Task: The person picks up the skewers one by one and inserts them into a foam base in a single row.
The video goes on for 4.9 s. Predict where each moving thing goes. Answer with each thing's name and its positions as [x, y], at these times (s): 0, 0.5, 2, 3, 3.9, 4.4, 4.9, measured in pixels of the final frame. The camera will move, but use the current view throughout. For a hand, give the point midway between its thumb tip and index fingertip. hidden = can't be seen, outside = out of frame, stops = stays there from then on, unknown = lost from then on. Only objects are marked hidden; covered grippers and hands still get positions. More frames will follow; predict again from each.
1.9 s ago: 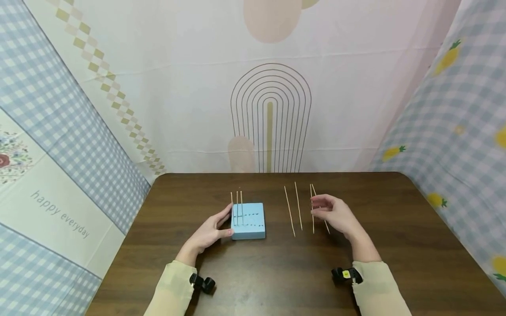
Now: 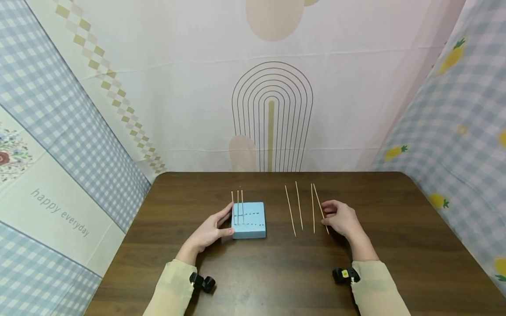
thin wooden skewer: [321, 209] [322, 209] [327, 202] [326, 191] [306, 190] [286, 188] [266, 190]
right hand: [323, 213] [324, 213] [327, 207] [324, 201] [303, 202] [282, 202] [259, 206]

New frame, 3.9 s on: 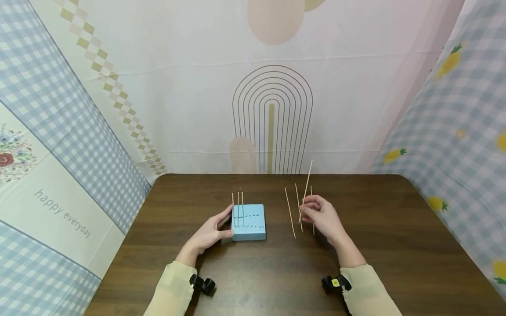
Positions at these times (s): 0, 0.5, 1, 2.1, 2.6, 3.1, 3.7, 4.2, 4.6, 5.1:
thin wooden skewer: [305, 192] [285, 190] [266, 191] [256, 197] [252, 198] [251, 199] [248, 205] stops
right hand: [303, 204] [281, 204] [259, 207] [252, 212] [250, 212] [250, 212] [248, 217] stops

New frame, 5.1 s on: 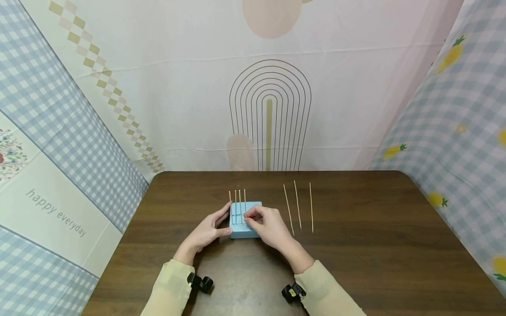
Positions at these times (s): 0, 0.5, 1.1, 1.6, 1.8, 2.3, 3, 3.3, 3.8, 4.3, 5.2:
right hand: [246, 219] [246, 219] [246, 218] [248, 216] [250, 215] [271, 204] [314, 201] [315, 206] [311, 208] [312, 210] [316, 207]

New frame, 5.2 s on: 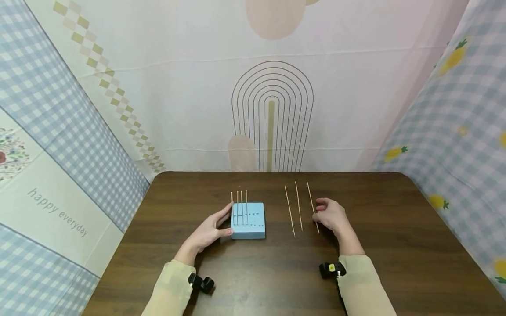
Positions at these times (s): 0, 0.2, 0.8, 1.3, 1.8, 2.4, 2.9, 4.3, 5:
thin wooden skewer: [313, 207] [316, 207] [315, 197] [305, 188] [296, 184] [272, 191] [262, 197] [254, 205] [253, 207]
right hand: [317, 209] [318, 209] [315, 204] [306, 196] [295, 195] [266, 207] [258, 212] [254, 217] [253, 220]

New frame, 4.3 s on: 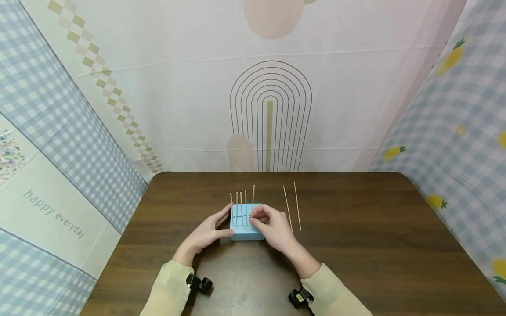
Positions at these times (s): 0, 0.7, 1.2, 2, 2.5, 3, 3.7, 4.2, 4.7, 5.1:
right hand: [252, 218] [252, 220] [252, 221] [251, 221] [250, 221] [254, 220] [277, 206] [293, 203] [297, 206] [298, 208]

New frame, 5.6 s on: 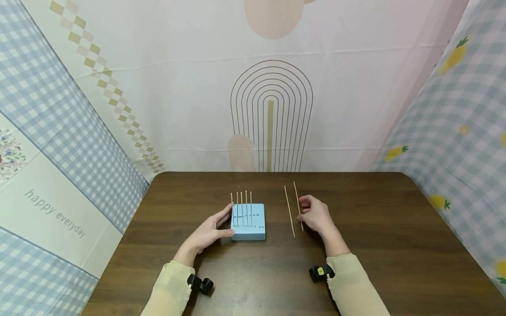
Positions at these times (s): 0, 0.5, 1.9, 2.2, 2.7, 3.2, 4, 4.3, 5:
thin wooden skewer: [298, 206] [297, 206] [285, 192] [279, 190] [273, 191] [264, 196] [258, 200] stops
right hand: [300, 209] [301, 209] [284, 202] [277, 202] [267, 206] [261, 209] [257, 212] [257, 212] [257, 216]

